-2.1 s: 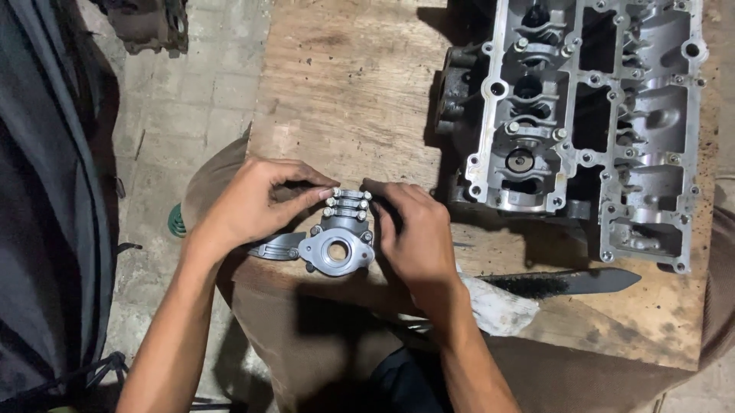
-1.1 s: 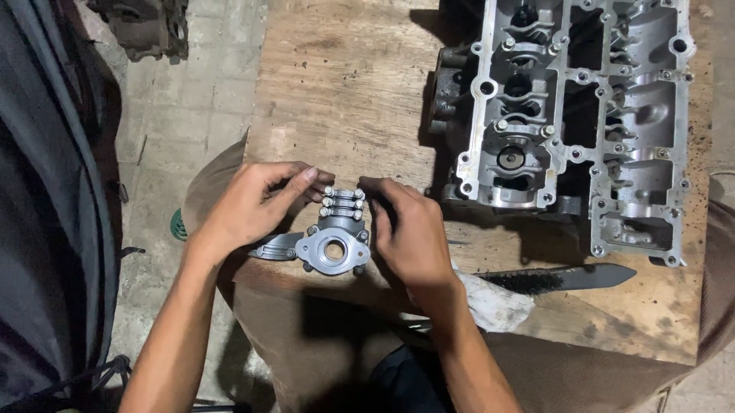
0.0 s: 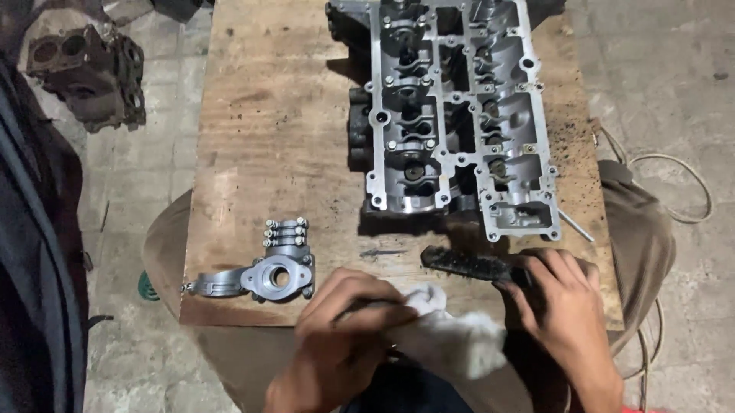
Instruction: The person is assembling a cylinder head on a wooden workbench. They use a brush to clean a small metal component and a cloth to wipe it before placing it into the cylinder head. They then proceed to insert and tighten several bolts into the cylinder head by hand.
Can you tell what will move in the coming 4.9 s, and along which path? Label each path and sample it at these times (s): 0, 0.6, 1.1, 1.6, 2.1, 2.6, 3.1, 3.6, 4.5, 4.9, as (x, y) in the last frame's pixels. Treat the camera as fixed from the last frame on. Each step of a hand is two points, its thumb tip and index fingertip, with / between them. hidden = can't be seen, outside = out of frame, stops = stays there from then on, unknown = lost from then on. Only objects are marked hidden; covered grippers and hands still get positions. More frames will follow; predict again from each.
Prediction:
white cloth rag: (446, 330) (410, 230) stops
black brush: (485, 268) (521, 259) stops
left hand: (397, 318)/(415, 309) (413, 195)/(420, 183) outside outside outside outside outside outside outside outside
right hand: (506, 287)/(520, 267) (597, 119)/(610, 118) outside outside outside outside outside outside outside outside

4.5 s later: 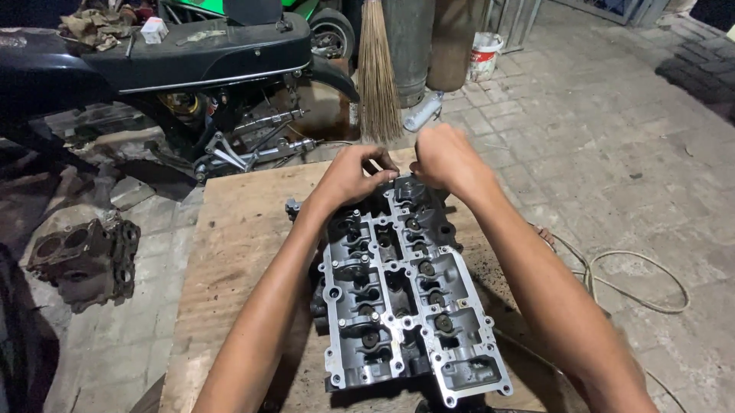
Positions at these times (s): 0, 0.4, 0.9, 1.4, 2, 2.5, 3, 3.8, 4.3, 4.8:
left hand: (393, 175)/(395, 167) (393, 177)/(394, 172) (388, 186)/(391, 177) (392, 186)/(392, 178) (380, 182)/(389, 180) (383, 182)/(388, 180) (382, 180)/(389, 178) (395, 180)/(387, 171) stops
right hand: (414, 170)/(425, 169) (418, 171)/(429, 160) (397, 175)/(406, 173) (395, 178)/(404, 169) (402, 175)/(405, 172) (394, 176)/(411, 173) (406, 173)/(406, 176) (426, 173)/(427, 170) stops

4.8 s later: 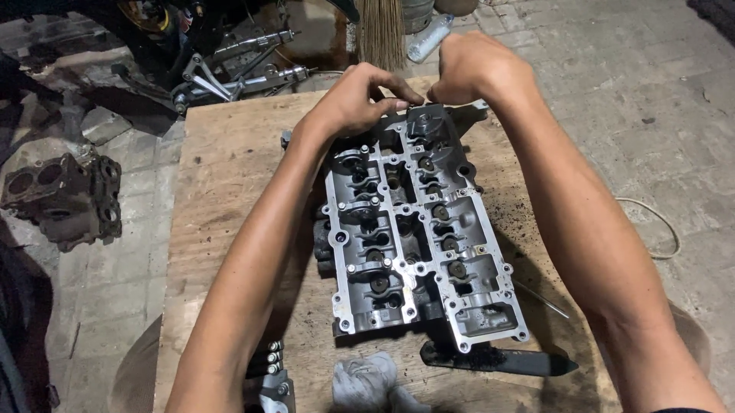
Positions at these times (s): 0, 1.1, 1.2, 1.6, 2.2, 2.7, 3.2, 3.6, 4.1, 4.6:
left hand: (408, 107)/(419, 102) (417, 106)/(402, 102) (419, 95)/(403, 96) (393, 102)/(404, 100) (399, 99)/(403, 100) (406, 102)/(414, 97) (402, 83)/(405, 95) (403, 92)/(420, 100) (394, 92)/(416, 98) (394, 119)/(401, 103)
right hand: (451, 95)/(451, 94) (450, 102)/(454, 97) (455, 96)/(444, 90) (450, 94)/(448, 84) (443, 97)/(449, 91) (447, 98)/(451, 100) (457, 100)/(450, 101) (448, 95)/(437, 98) (439, 99)/(443, 103) (414, 101)/(429, 103)

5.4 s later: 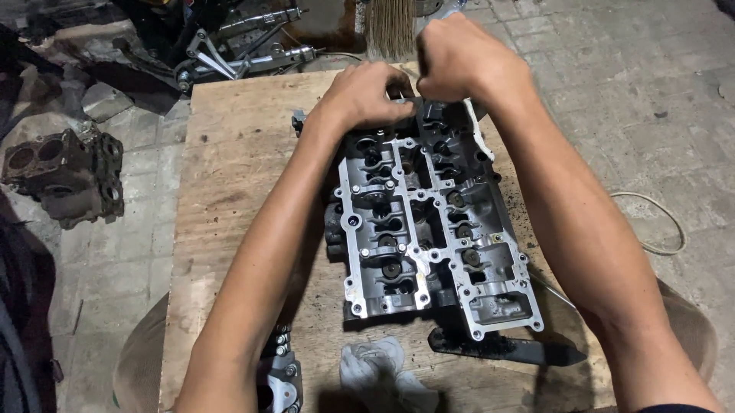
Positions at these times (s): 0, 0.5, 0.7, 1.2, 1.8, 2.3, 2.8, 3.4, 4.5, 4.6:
left hand: (411, 108)/(407, 94) (415, 107)/(409, 87) (415, 107)/(409, 91) (411, 107)/(404, 100) (433, 105)/(420, 90) (430, 108)/(418, 98) (430, 109)/(413, 98) (435, 113)/(413, 89) stops
right hand: (437, 80)/(442, 78) (440, 86)/(451, 91) (429, 84)/(445, 74) (440, 80)/(452, 87) (431, 86)/(448, 82) (439, 86)/(442, 75) (436, 92)/(448, 85) (433, 87)/(452, 76) (430, 88)/(437, 78) (441, 81)/(422, 65)

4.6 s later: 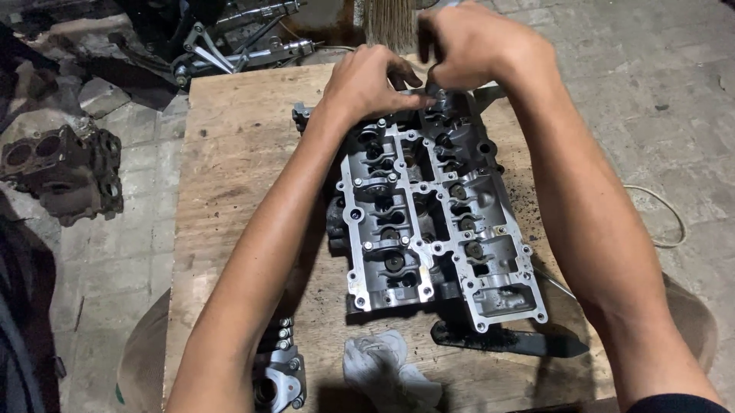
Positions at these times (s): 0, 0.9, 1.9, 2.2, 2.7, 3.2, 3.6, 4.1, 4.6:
left hand: (436, 108)/(418, 78) (439, 103)/(415, 83) (435, 53)/(433, 54) (430, 64)/(434, 67) (427, 63)/(433, 67) (428, 75)/(432, 75) (436, 72)/(432, 69) (447, 74)/(420, 74) (440, 64)/(439, 66)
right hand: (443, 70)/(424, 54) (429, 78)/(455, 66) (467, 71)/(483, 61) (455, 72)/(482, 71) (481, 64)/(460, 61) (472, 67)/(484, 63) (444, 69)/(480, 58) (447, 70)/(472, 44) (455, 70)/(475, 60)

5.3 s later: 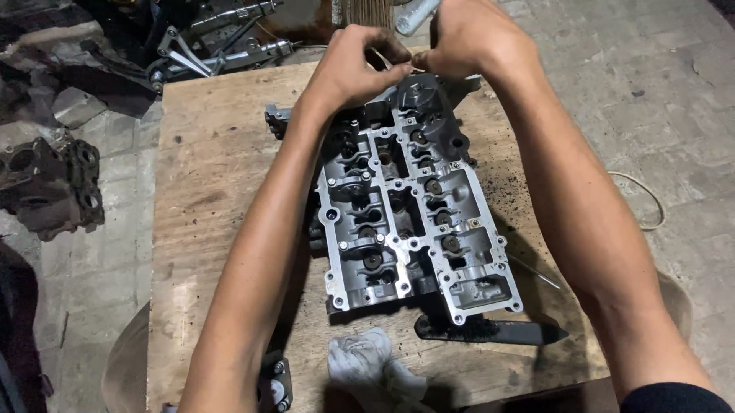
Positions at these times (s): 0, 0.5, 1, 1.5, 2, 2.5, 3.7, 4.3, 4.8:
left hand: (408, 68)/(405, 61) (403, 69)/(402, 69) (415, 73)/(393, 72) (402, 70)/(405, 70) (416, 73)/(391, 72) (408, 68)/(402, 68) (414, 75)/(385, 69) (407, 66)/(404, 65) (415, 74)/(386, 64)
right hand: (430, 65)/(444, 58) (417, 61)/(434, 46) (427, 63)/(443, 58) (429, 68)/(443, 57) (426, 65)/(443, 68) (425, 61)/(451, 68) (419, 71)/(445, 63) (442, 58)/(439, 65) (432, 69)/(427, 55)

